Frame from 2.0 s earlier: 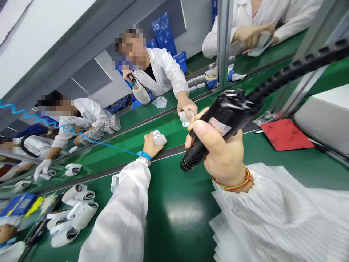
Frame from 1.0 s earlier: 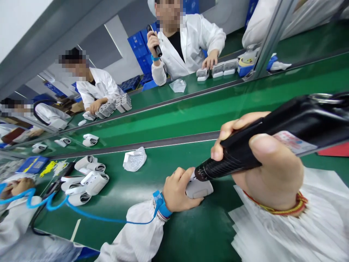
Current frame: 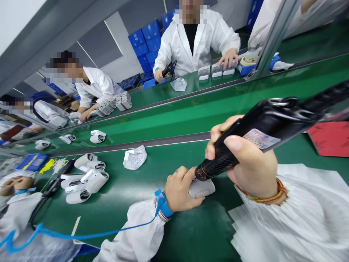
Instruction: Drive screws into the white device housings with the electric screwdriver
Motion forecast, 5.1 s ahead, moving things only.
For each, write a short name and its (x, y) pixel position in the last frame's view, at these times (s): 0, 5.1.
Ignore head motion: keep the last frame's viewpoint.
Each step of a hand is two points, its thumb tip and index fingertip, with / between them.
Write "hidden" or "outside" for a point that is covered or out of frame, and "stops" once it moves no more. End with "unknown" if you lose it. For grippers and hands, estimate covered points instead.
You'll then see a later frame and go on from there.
white device housing with grey cuff: (201, 186) (168, 102)
left hand: (202, 194)/(197, 170) (173, 138)/(170, 132)

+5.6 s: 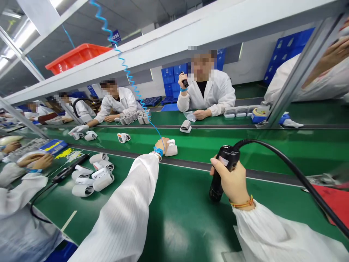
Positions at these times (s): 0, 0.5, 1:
white device housing with grey cuff: (171, 148) (179, 181) (179, 181)
left hand: (171, 142)/(170, 141) (166, 170)/(165, 164) (146, 171)/(145, 172)

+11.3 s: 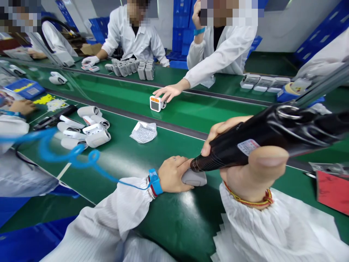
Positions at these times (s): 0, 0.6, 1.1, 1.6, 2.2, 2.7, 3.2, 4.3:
black electric screwdriver: (254, 142) (252, 141) (260, 124) (255, 125) (253, 124) (246, 124) (242, 126) (228, 128)
white device housing with grey cuff: (194, 175) (195, 176) (180, 152) (181, 150) (198, 105) stops
left hand: (195, 185)/(196, 162) (195, 186)/(197, 161) (182, 165)/(181, 141) (180, 164)/(175, 135) (185, 118)/(177, 112) (164, 133)/(164, 132) (149, 134)/(148, 136) (179, 158)/(179, 159)
right hand: (278, 150)/(227, 142) (255, 153)/(227, 146) (300, 100)/(260, 105) (274, 94)/(269, 98) (269, 94)/(265, 103) (263, 96)/(261, 104) (258, 100)/(260, 106) (228, 106)/(236, 107)

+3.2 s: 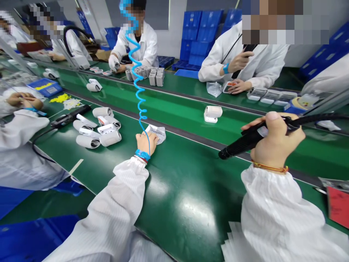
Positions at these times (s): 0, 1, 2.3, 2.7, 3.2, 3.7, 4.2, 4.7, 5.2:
black electric screwdriver: (254, 136) (240, 137) hidden (233, 168) (232, 168) (226, 168) stops
left hand: (158, 137)/(156, 139) (187, 163)/(187, 164) (187, 167)/(183, 166) (187, 172)/(181, 170) (187, 170)/(181, 169) (187, 171)/(188, 160) unknown
right hand: (271, 113)/(272, 119) (242, 117)/(248, 118) unknown

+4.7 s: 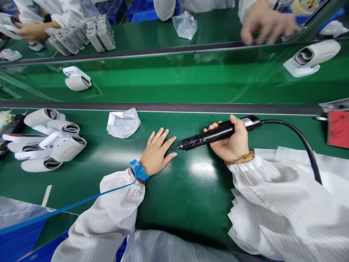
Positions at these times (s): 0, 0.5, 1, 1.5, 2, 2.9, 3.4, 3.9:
black electric screwdriver: (219, 132) (219, 133) (218, 133) (219, 135) (220, 132) (220, 133) (221, 132) (274, 129)
white device housing with grey cuff: (77, 79) (77, 79) (77, 79) (77, 79) (77, 79) (77, 79) (138, 73) (176, 143)
left hand: (176, 153)/(175, 138) (176, 153)/(175, 138) (176, 153)/(175, 138) (176, 153)/(175, 138) (176, 154)/(175, 138) (160, 130)/(151, 106) (145, 89)/(130, 59) (171, 151)/(167, 118)
right hand: (232, 114)/(225, 123) (231, 115)/(224, 123) (231, 115)/(224, 123) (230, 116)/(224, 123) (230, 116)/(224, 122) (231, 115)/(225, 122) (231, 115)/(225, 121) (313, 106)/(286, 112)

